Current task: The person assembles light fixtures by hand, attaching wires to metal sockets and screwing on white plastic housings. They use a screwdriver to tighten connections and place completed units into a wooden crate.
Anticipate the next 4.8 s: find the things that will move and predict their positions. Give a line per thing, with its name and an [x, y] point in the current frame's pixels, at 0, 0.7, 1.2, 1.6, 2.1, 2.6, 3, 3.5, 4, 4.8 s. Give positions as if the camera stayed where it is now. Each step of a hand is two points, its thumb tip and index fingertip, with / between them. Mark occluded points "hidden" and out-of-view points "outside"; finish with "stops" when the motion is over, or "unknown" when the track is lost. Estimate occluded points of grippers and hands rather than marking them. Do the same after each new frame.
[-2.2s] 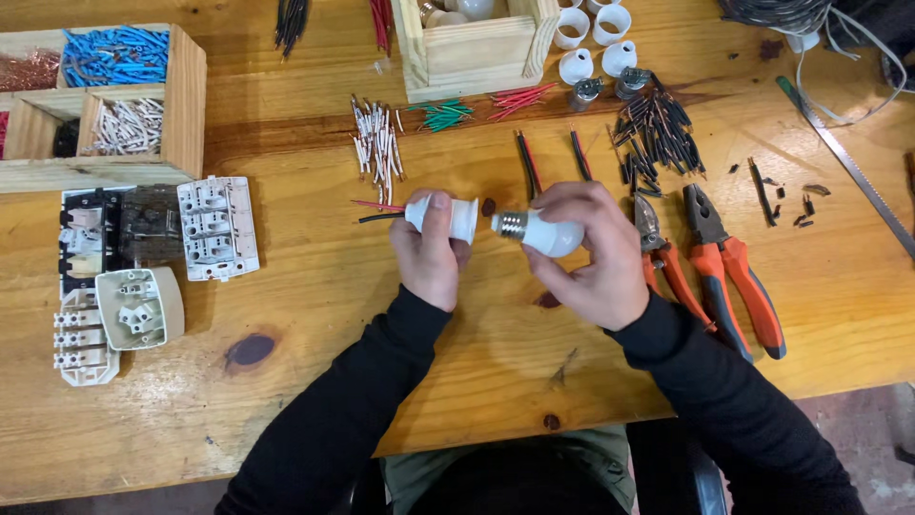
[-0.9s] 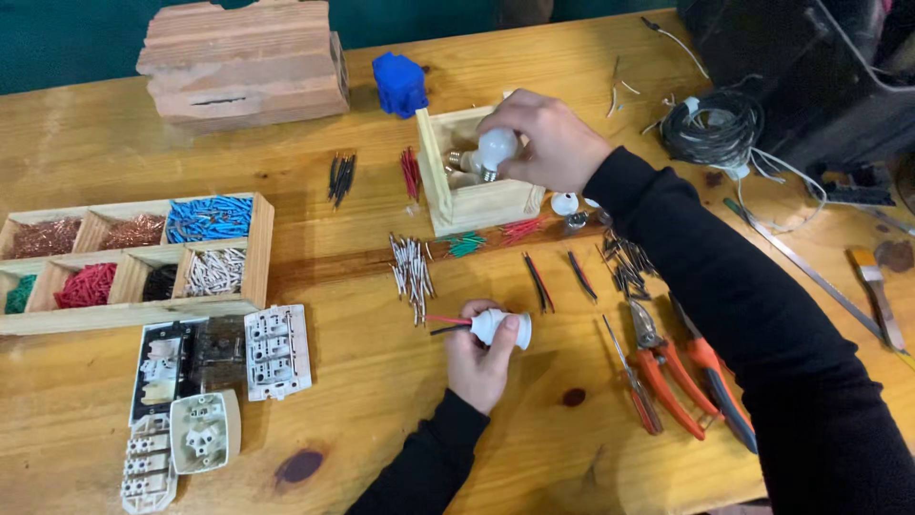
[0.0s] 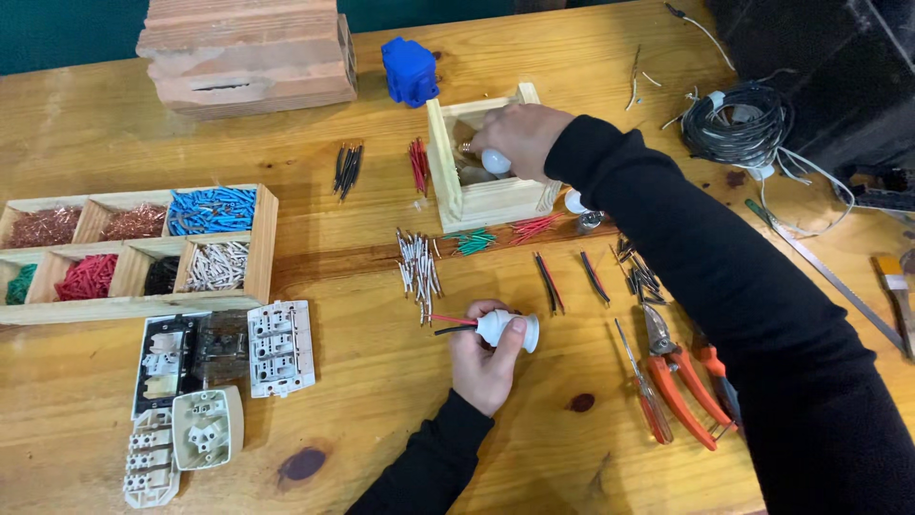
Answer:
white light bulb: [495, 160] [499, 165] [491, 162] [488, 155] [494, 149] [489, 149] [491, 141] stops
flared white plastic socket ring: [529, 333] [533, 343] [530, 348] [528, 345] [531, 345] [531, 347] [532, 341] [554, 365] [554, 359] [552, 353]
white plastic threaded socket sleeve: [506, 329] [509, 332] [505, 333] [505, 333] [507, 333] [507, 333] [507, 330] [520, 347] stops
white plastic socket cap: [489, 326] [490, 328] [487, 329] [487, 328] [490, 328] [489, 329] [489, 327] [502, 345] [499, 343] [497, 339]
left hand: [520, 319]/[508, 317] [515, 324]/[510, 317] [514, 324]/[506, 322] [517, 324]/[508, 322] [519, 323]/[511, 320] [520, 325]/[511, 322] [512, 322]/[512, 314] [518, 343]/[522, 336] [524, 338]/[519, 360] [521, 331]/[526, 356]
right hand: [514, 161]/[488, 161] [565, 251]/[545, 229] [512, 161]/[479, 156] [507, 156]/[479, 158] [518, 134]/[489, 148] [522, 144]/[485, 163] [548, 297]/[527, 291] [542, 382]/[550, 335] [541, 374]/[548, 339] [547, 379]/[552, 324]

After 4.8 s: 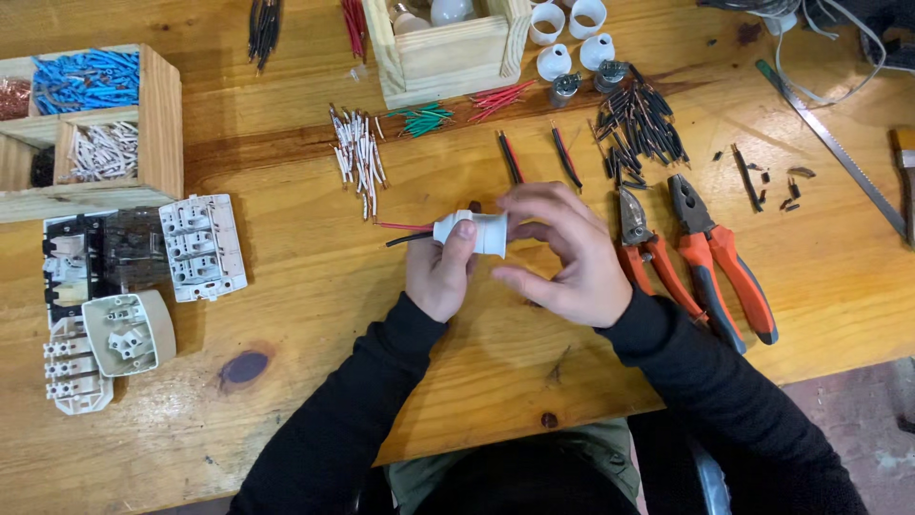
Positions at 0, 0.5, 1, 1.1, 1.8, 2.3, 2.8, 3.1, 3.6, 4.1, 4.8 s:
flared white plastic socket ring: [493, 235] [502, 237] [519, 237] [522, 234] [653, 179] outside outside outside outside stops
white plastic threaded socket sleeve: [466, 232] [476, 233] [461, 226] [461, 226] [521, 182] [513, 171] [503, 166] [504, 167] [512, 181] [470, 235] [476, 257]
white plastic socket cap: [443, 229] [450, 230] [435, 225] [435, 224] [496, 186] [490, 174] [480, 169] [481, 171] [489, 183] [445, 229] [454, 255]
metal socket with red and black wires: hidden hidden [479, 228] [479, 226] [537, 181] [529, 169] [519, 165] [521, 165] [529, 181] [488, 236] [490, 257]
left hand: [470, 218]/[479, 248] [479, 208]/[479, 246] [454, 208]/[474, 262] [455, 207]/[472, 260] [521, 186]/[526, 209] [505, 171]/[511, 170] [494, 166]/[506, 177] [495, 163]/[508, 185] [507, 173]/[512, 190] [444, 215]/[471, 212] [488, 220]/[528, 207]
right hand: [495, 269]/[499, 203] [492, 266]/[500, 208] [516, 239]/[517, 235] [514, 239]/[526, 225] [626, 200]/[665, 147] [678, 19]/outside outside outside [544, 209]/[536, 141] [467, 266]/[471, 218] [471, 279]/[483, 243]

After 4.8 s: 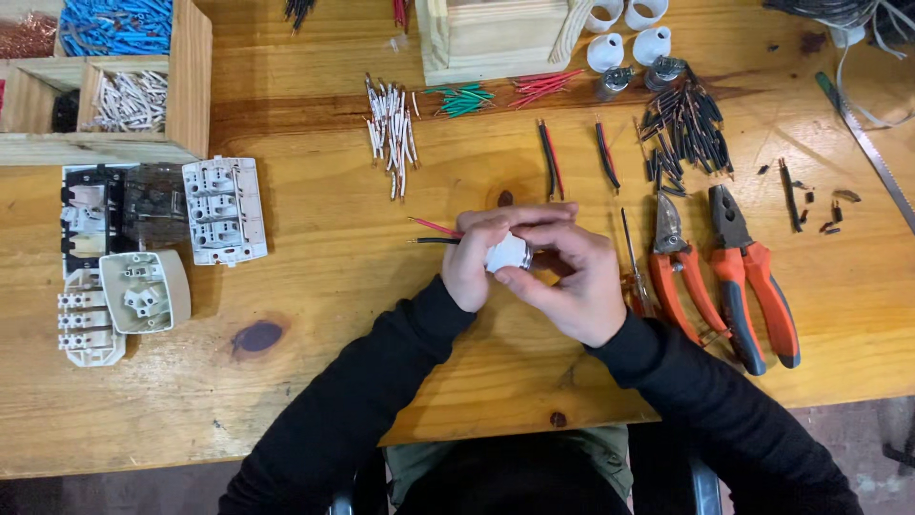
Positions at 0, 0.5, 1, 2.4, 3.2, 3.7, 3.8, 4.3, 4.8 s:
white plastic threaded socket sleeve: [512, 253] [517, 252] [547, 217] [551, 207] stops
white plastic socket cap: [493, 250] [500, 243] [522, 206] stops
metal socket with red and black wires: [526, 255] [533, 261] [565, 224] [567, 215] [569, 207] stops
left hand: [535, 218]/[575, 207] [505, 199]/[558, 181] [527, 204]/[534, 181] [533, 213]/[530, 183] [535, 216]/[531, 183] [534, 214]/[529, 179] [535, 214]/[530, 181] stops
right hand: [501, 273]/[517, 238] [508, 257]/[519, 229] [534, 227]/[560, 195] [547, 227]/[566, 193] [559, 224]/[558, 192] [552, 231]/[561, 184] [550, 230]/[562, 179] [538, 241]/[562, 178] [556, 224]/[551, 190]

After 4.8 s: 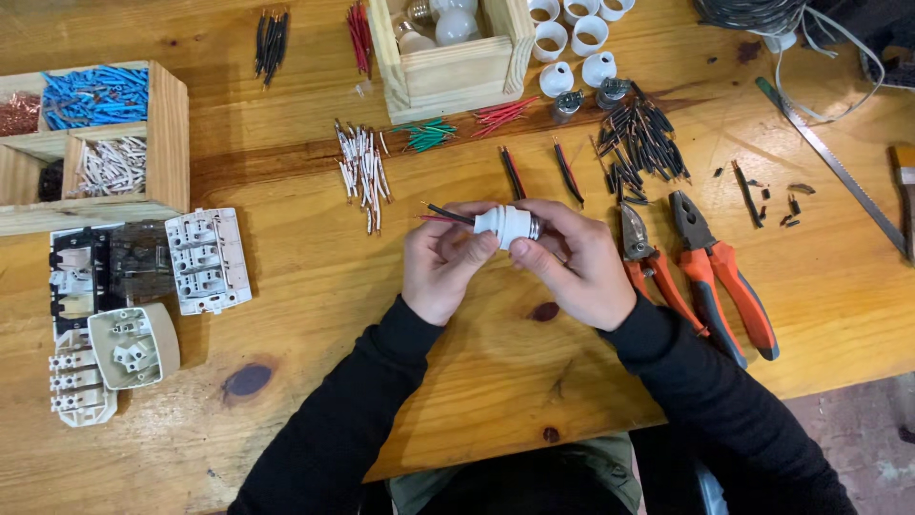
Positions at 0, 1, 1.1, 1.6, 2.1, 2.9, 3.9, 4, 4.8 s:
white plastic threaded socket sleeve: [516, 227] [519, 227] [517, 229] [517, 224] [514, 222] [537, 222] [692, 86] [682, 54] [626, 27]
white plastic socket cap: [489, 223] [491, 223] [488, 222] [488, 220] [486, 217] [472, 209] [548, 211] stops
metal socket with red and black wires: [533, 227] [535, 227] [531, 233] [531, 227] [530, 223] [503, 215] [578, 221] [575, 220] [577, 229]
left hand: [500, 234]/[493, 211] [502, 237]/[496, 205] [499, 237]/[495, 205] [499, 235]/[493, 204] [496, 233]/[494, 203] [475, 220]/[478, 193] [550, 227]/[552, 208] [549, 226]/[550, 200] [550, 237]/[547, 209]
right hand: [518, 243]/[511, 212] [516, 243]/[521, 208] [511, 251]/[519, 205] [511, 249]/[523, 198] [520, 244]/[517, 210] [520, 247]/[539, 196] [677, 118]/[698, 62] [665, 77]/[684, 37] [638, 36]/outside

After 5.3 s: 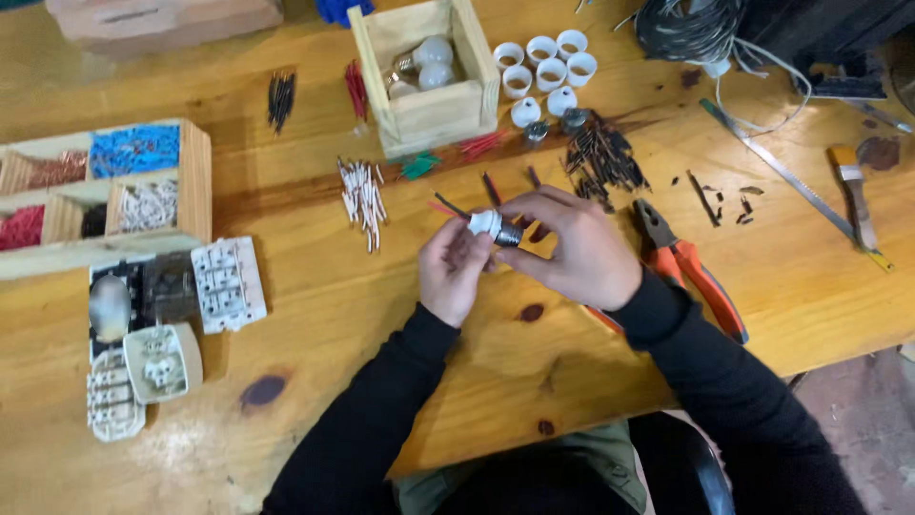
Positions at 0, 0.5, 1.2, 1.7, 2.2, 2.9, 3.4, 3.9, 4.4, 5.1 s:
white plastic socket cap: [485, 223] [472, 227] [439, 214] [468, 231] [499, 264] [601, 130] [598, 94] [599, 87] [590, 93] [590, 93]
metal socket with red and black wires: [509, 235] [505, 261] [484, 280] [482, 272] [476, 274] [495, 261] [509, 258] [501, 265] [491, 276] [498, 249]
left hand: [489, 235]/[487, 221] [479, 235]/[467, 224] [449, 227]/[416, 199] [474, 245]/[447, 211] [516, 276]/[490, 241] [512, 260]/[504, 235] [495, 235]/[492, 224] [482, 234]/[483, 227] [447, 225]/[458, 227] [498, 254]/[491, 235]
right hand: [504, 253]/[500, 210] [492, 272]/[494, 241] [484, 292]/[488, 269] [488, 281]/[488, 258] [513, 274]/[508, 253] [622, 129]/[623, 118] [611, 90]/[615, 78] [605, 89]/[611, 78] [484, 295]/[493, 272] [491, 273]/[505, 239]

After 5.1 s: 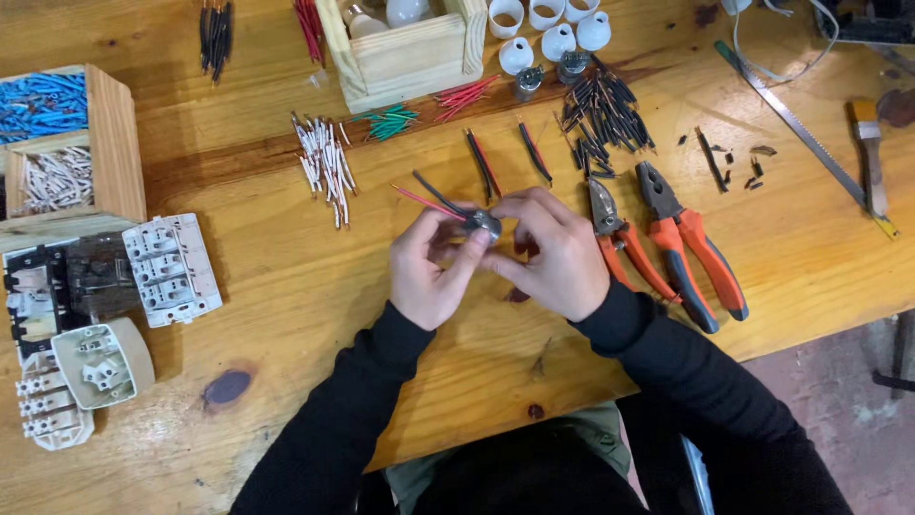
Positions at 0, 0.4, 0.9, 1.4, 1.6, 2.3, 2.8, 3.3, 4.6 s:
metal socket with red and black wires: [483, 226] [431, 200] [406, 185] [422, 201] [422, 204] [429, 210] stops
orange-handled screwdriver: hidden [565, 262] [529, 252] [507, 229] [508, 232] [517, 234] [519, 227] stops
left hand: [483, 231]/[474, 209] [452, 208]/[429, 170] [423, 186]/[422, 162] [436, 210]/[436, 184] [435, 211]/[442, 191] [438, 215]/[442, 202] stops
right hand: [475, 254]/[492, 215] [553, 283]/[567, 249] [526, 264]/[515, 257] [514, 242]/[493, 228] [513, 240]/[491, 230] [516, 243]/[503, 227] [523, 225]/[515, 229] [528, 218]/[516, 222] [524, 225]/[521, 217]

